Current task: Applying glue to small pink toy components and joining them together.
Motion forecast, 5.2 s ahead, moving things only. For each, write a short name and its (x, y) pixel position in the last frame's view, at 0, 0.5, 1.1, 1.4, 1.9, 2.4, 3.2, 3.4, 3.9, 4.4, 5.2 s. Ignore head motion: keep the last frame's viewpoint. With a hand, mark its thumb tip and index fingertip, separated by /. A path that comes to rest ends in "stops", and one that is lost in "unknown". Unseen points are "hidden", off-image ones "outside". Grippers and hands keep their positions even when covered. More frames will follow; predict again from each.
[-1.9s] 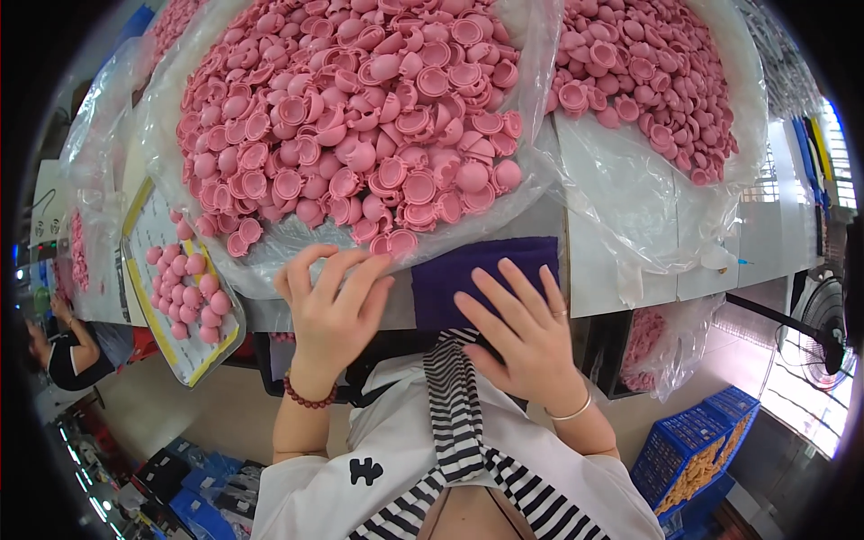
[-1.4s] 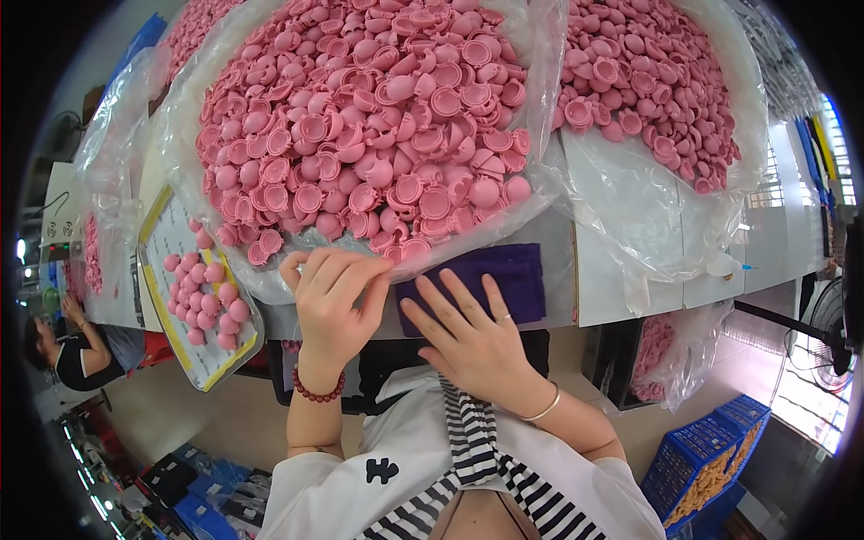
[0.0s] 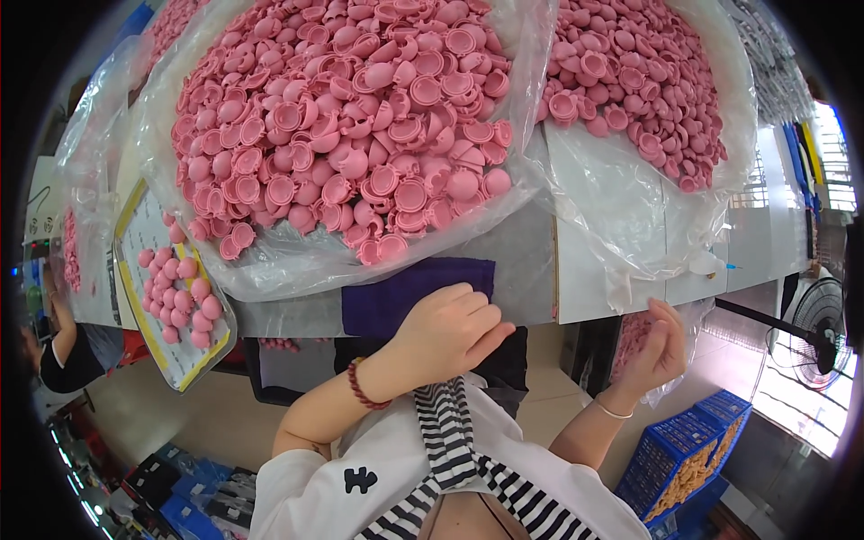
glue bottle with blue nozzle: (706, 263) (707, 259) (651, 307) (627, 308) (606, 321) (549, 338) (597, 402) (589, 400) (583, 405) (704, 298) (705, 260)
pink toy half-shell: hidden hidden hidden hidden (326, 239) (475, 331) (484, 335) (486, 337) (482, 339) (449, 310) (456, 280)
left hand: (501, 328)/(478, 333) (387, 270)/(373, 248) (364, 268)/(362, 254) (348, 260)/(348, 250) (337, 270)/(321, 249) (464, 352)/(479, 302) (466, 367)/(474, 307) (464, 367)/(474, 309) (463, 371)/(470, 310) (443, 340)/(431, 279) (443, 305)/(444, 241)
right hand: (667, 319)/(660, 308) (703, 263)/(711, 261) (653, 316)/(645, 282) (621, 323)/(608, 282) (599, 339)/(580, 296) (562, 357)/(521, 316) (549, 450)/(557, 363) (542, 446)/(550, 361) (542, 448)/(547, 365) (681, 309)/(706, 290) (718, 269)/(722, 267)

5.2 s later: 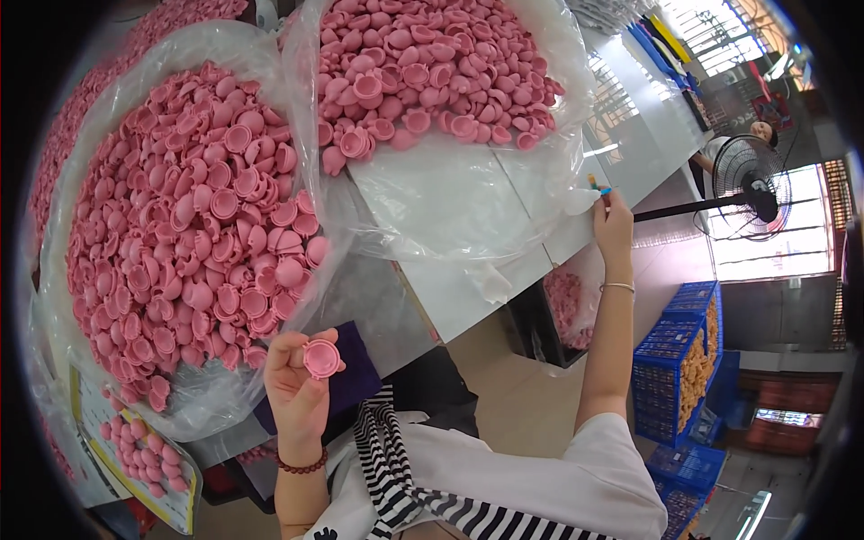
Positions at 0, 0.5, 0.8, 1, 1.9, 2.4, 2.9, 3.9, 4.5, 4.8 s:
glue bottle with blue nozzle: (582, 200) (584, 202) (584, 202) (584, 202) (584, 202) (586, 202) (623, 240) (590, 291) (503, 333) (460, 336)
small yellow and green tool: (595, 184) (631, 194) (624, 197) (624, 195) (624, 194) (588, 206) stops
right hand: (603, 199)/(606, 194) (643, 189)/(630, 192) (636, 186)/(623, 208) (637, 185)/(626, 207) (637, 184)/(627, 206) (614, 199)/(606, 184) (635, 237)/(625, 220) (608, 285)/(603, 277) (497, 334)/(503, 305) (447, 332)/(461, 305)

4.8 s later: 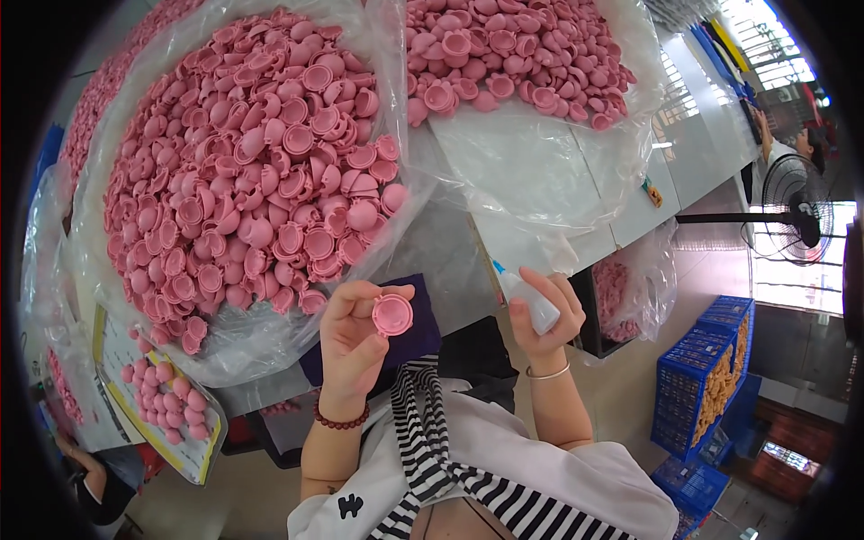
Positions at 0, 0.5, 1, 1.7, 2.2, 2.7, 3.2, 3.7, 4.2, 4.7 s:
glue bottle with blue nozzle: (529, 300) (568, 302) (556, 388) (545, 385) (545, 378) (670, 240) (650, 212) stops
pink toy half-shell: (391, 315) (403, 320) (449, 353) (448, 358) (438, 360) (419, 357) (410, 343) (379, 359) (412, 314) (433, 327)
pink toy half-shell: hidden hidden hidden hidden hidden hidden hidden (532, 139) (456, 283) (442, 323)
left hand: (383, 344)/(372, 280) (400, 352)/(381, 290) (447, 388)/(430, 331) (445, 393)/(428, 335) (440, 392)/(422, 340) (400, 380)/(401, 317) (417, 378)/(392, 324) (391, 389)/(365, 335) (416, 346)/(398, 292) (437, 354)/(421, 309)
right hand: (515, 295)/(530, 270) (562, 309)/(565, 273) (583, 439)/(537, 364) (565, 439)/(521, 355) (563, 431)/(517, 346) (673, 245)/(686, 231) (659, 196)/(681, 193) (532, 154)/(521, 128) (475, 300)/(464, 268) (455, 335)/(443, 302)

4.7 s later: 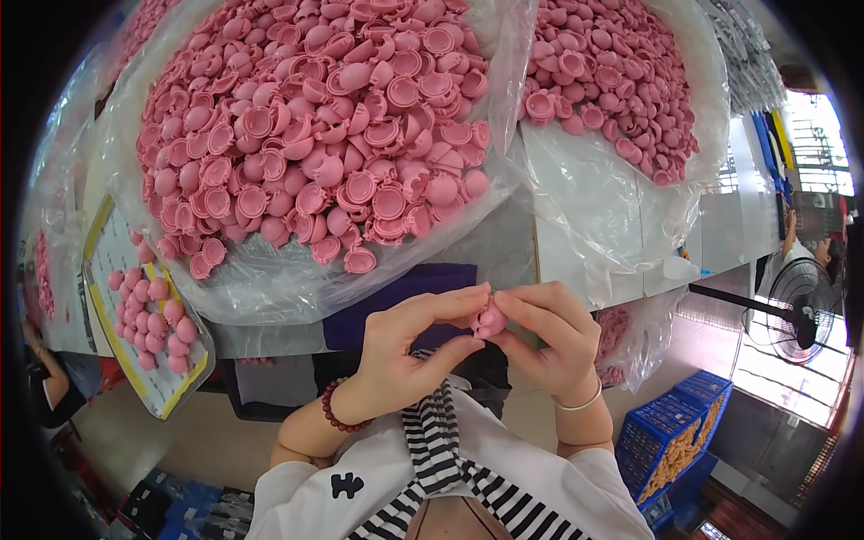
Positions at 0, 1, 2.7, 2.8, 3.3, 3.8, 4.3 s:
glue bottle with blue nozzle: (680, 269) (680, 269) (680, 269) (680, 269) (622, 309) (561, 350) (571, 411)
pink toy half-shell: (483, 320) (429, 309) hidden hidden hidden hidden hidden
pink toy half-shell: (493, 319) (439, 310) hidden hidden hidden hidden hidden
pink toy half-shell: hidden hidden (263, 253) (267, 245) (296, 347) (449, 336) (465, 342)
left hand: (478, 348)/(479, 300) (400, 322)/(454, 278) (286, 246)/(274, 233) (289, 238)/(277, 232) (347, 343)/(300, 342) (446, 360)/(448, 295) (451, 374)/(449, 312)
right hand: (497, 333)/(504, 298) (659, 300)/(678, 300) (676, 311)/(685, 300) (682, 284)/(696, 285) (634, 324)/(608, 289) (560, 382)/(563, 303) (534, 458)/(547, 372)

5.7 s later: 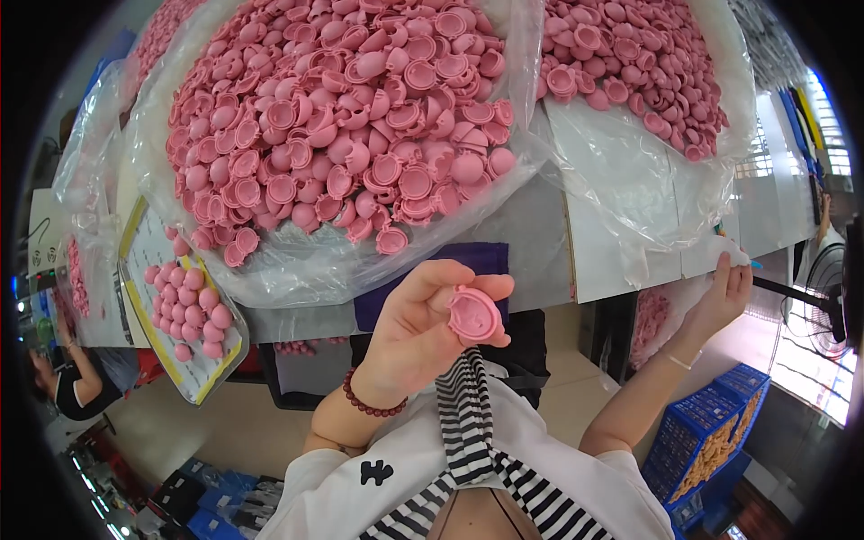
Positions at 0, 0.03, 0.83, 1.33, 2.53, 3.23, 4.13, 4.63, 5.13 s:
glue bottle with blue nozzle: (726, 252) (726, 251) (716, 238) (716, 238) (716, 238) (716, 238) (714, 238) (701, 261) (638, 300)
pink toy half-shell: (473, 316) (475, 315) (449, 313) (431, 323) (488, 284) (482, 284) (326, 362) hidden hidden
pink toy half-shell: hidden hidden hidden (581, 80) (521, 292) (492, 283) (340, 361) hidden hidden
left hand: (445, 338)/(461, 267) (445, 336)/(462, 266) (430, 349)/(437, 280) (409, 357)/(416, 290) (480, 313)/(477, 256) (496, 313)/(491, 251) (323, 375)/(311, 319) (326, 243)/(314, 230) (367, 246)/(355, 243)
right hand: (729, 255)/(744, 248) (725, 251)/(740, 245) outside (574, 85)/(580, 76) (527, 303)/(528, 262) (516, 308)/(521, 298) (711, 235)/(715, 230) (709, 255)/(708, 238) (648, 318)/(620, 280)

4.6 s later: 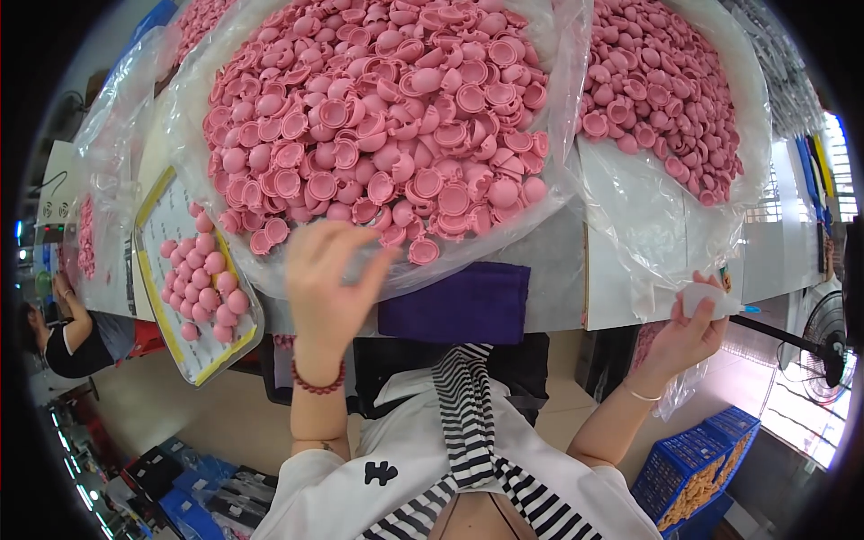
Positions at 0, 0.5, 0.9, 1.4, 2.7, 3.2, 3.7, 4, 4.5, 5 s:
glue bottle with blue nozzle: (707, 301) (651, 330) (492, 302) (516, 273) (631, 308) (632, 365) (622, 367) (624, 365) (620, 358) (728, 294)
pink toy half-shell: hidden hidden hidden (342, 234) (529, 324) (518, 326) (517, 329) (516, 330) (511, 325) (508, 336)
left hand: (358, 245)/(349, 230) (397, 254)/(386, 249) (340, 232)/(335, 227) (365, 236)/(351, 223) (509, 338)/(536, 294) (501, 352)/(514, 293) (499, 355)/(510, 299) (498, 359)/(510, 301) (499, 354)/(509, 303) (479, 354)/(512, 298)
right hand: (715, 296)/(715, 280) (655, 349)/(632, 312) (475, 323)/(459, 289) (530, 279)/(491, 264) (634, 342)/(616, 285) (585, 434)/(596, 347) (581, 427)/(586, 348) (603, 442)/(586, 348) (597, 414)/(594, 338) (726, 295)/(738, 291)

